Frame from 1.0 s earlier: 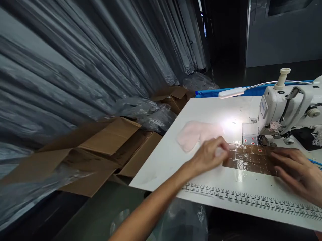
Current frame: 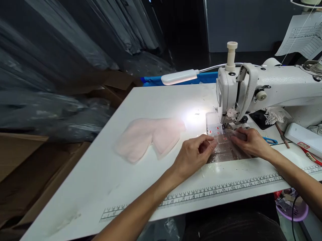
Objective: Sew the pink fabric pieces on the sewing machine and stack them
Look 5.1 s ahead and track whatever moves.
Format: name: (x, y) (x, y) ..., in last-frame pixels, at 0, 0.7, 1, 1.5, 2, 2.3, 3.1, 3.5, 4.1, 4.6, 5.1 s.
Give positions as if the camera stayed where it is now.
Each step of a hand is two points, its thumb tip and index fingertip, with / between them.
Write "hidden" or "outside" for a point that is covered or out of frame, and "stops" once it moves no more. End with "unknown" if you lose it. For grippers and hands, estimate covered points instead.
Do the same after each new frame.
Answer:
sheer pink fabric piece: (223, 145) (216, 146) (217, 147) (218, 148) (219, 149) (218, 148) (222, 148) (222, 144) stops
left hand: (215, 141)/(214, 141) (211, 141)/(207, 133) (213, 144)/(207, 133) (215, 143)/(206, 134) (215, 142)/(205, 133) (214, 142)/(205, 133) (219, 143)/(217, 143) (222, 140)/(222, 134) (220, 139)/(222, 130) stops
right hand: (229, 137)/(234, 142) (228, 144)/(219, 140) (228, 143)/(220, 141) (232, 146)/(223, 146) (235, 149)/(224, 150) (236, 152)/(224, 155) (235, 152)/(225, 154) (233, 145)/(223, 145) (232, 144)/(222, 142) stops

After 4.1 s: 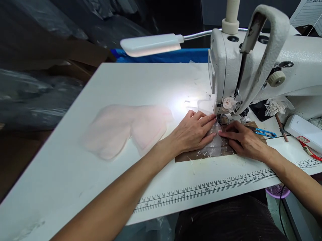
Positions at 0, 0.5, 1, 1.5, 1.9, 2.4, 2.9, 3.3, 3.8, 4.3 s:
sheer pink fabric piece: (215, 137) (215, 137) (215, 138) (216, 138) (216, 137) (216, 134) (216, 128) (216, 128) (215, 125) (214, 125)
left hand: (214, 132)/(217, 122) (215, 132)/(217, 121) (217, 132)/(217, 120) (218, 133)/(217, 125) (217, 139)/(218, 133) (217, 134)/(217, 126) (213, 127)/(214, 119) (218, 143)/(221, 142) (218, 136)/(217, 138) (220, 141)/(219, 143)
right hand: (228, 138)/(217, 135) (228, 138)/(217, 135) (228, 138)/(217, 134) (229, 138)/(218, 134) (229, 138)/(218, 133) (228, 137)/(216, 131) (232, 133)/(221, 129) (232, 131)/(226, 135) (231, 127)/(225, 128) (228, 133)/(218, 129)

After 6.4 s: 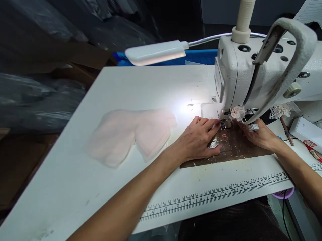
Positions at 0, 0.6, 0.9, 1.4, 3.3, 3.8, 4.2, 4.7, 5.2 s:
sheer pink fabric piece: (211, 114) (212, 111) (210, 111) (201, 102) (194, 115) (197, 110) (212, 119) (210, 127) (210, 128)
blue thread snips: (274, 138) (274, 138) (274, 138) hidden hidden hidden hidden (236, 135) (220, 132)
left hand: (220, 144)/(221, 127) (219, 136)/(219, 115) (221, 137)/(218, 121) (200, 107)/(202, 105) (190, 107)/(196, 104) (187, 97)/(193, 96) (211, 124)/(209, 126) (208, 130)/(205, 135) (209, 131)/(208, 135)
right hand: (238, 122)/(242, 132) (239, 129)/(236, 133) (238, 132)/(234, 132) (243, 120)/(242, 124) unknown

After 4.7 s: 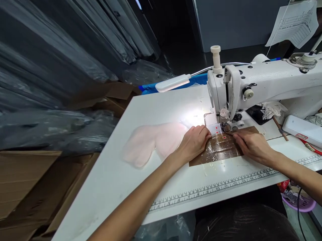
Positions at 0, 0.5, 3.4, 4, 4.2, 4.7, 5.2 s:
sheer pink fabric piece: (211, 131) (211, 131) (207, 144) (218, 132) (219, 132) (218, 129) (218, 129)
blue thread snips: (233, 135) (221, 134) (260, 132) stops
left hand: (209, 133)/(208, 138) (210, 133)/(210, 137) (225, 154)/(223, 143) (217, 130)/(217, 123) (218, 133)/(220, 127) (218, 128)/(221, 128) (215, 128)/(219, 127)
right hand: (235, 136)/(233, 137) (228, 137)/(222, 133) unknown

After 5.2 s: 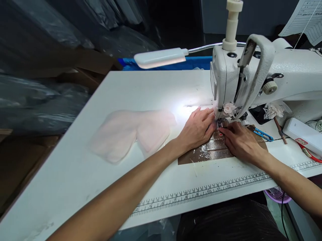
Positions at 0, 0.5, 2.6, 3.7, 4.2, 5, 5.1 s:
sheer pink fabric piece: (215, 125) (213, 118) (211, 116) (211, 122) (214, 120) (209, 126) (208, 126)
left hand: (213, 123)/(217, 123) (212, 128)/(220, 129) (211, 129)/(218, 129) (211, 128)/(218, 114) (212, 126)/(216, 116) (206, 121)/(210, 123) (206, 121)/(209, 123)
right hand: (228, 135)/(221, 131) (236, 126)/(232, 129) (233, 119)/(231, 125) (235, 126)/(233, 129) (235, 126)/(234, 129) (263, 138)/(258, 131) (263, 137)/(259, 131)

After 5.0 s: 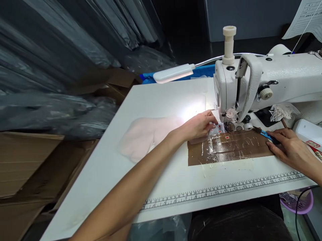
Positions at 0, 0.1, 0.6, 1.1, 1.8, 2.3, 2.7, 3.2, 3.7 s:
sheer pink fabric piece: (215, 129) (214, 129) (215, 131) (212, 132) (215, 133) (215, 143) (222, 149) (221, 146) (224, 145)
blue thread snips: (266, 135) (266, 135) (267, 135) (267, 143) (239, 142) (227, 134) (239, 144) (235, 144) (251, 143)
left hand: (212, 125)/(216, 126) (212, 125)/(215, 126) (212, 127)/(213, 130) (210, 125)/(211, 128) (213, 132)/(212, 133) (215, 149)/(213, 151) (248, 207)/(244, 187) (235, 190)/(234, 180) (228, 166)/(228, 164)
right hand: (269, 140)/(265, 133) (269, 139)/(265, 133) (269, 137)/(266, 133) (266, 146)/(264, 145) (238, 145)/(234, 134) (233, 139)/(228, 130) (240, 138)/(247, 154) (232, 142)/(243, 152) (244, 139)/(256, 151)

